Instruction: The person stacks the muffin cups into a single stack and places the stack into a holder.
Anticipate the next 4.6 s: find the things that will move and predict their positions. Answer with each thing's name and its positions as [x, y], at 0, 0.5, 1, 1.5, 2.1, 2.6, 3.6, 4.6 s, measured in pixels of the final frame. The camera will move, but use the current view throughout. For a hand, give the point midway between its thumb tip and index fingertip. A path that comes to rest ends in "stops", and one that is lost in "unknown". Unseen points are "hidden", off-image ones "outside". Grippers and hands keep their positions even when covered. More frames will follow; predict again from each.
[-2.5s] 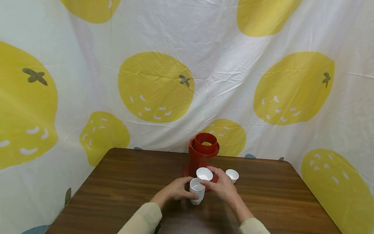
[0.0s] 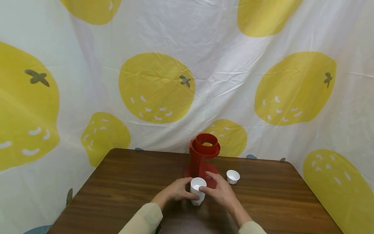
right hand: [203, 176] [209, 174] [217, 173] [224, 174] [233, 173] [236, 173] [232, 173] [229, 177]

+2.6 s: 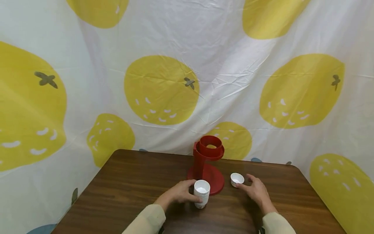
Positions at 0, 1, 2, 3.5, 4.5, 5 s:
white paper muffin cup: [237, 179] [236, 180] [233, 184] [219, 177] [204, 178] [203, 181]
right hand: [240, 176] [236, 176] [233, 179] [220, 173] [206, 174] [204, 177]

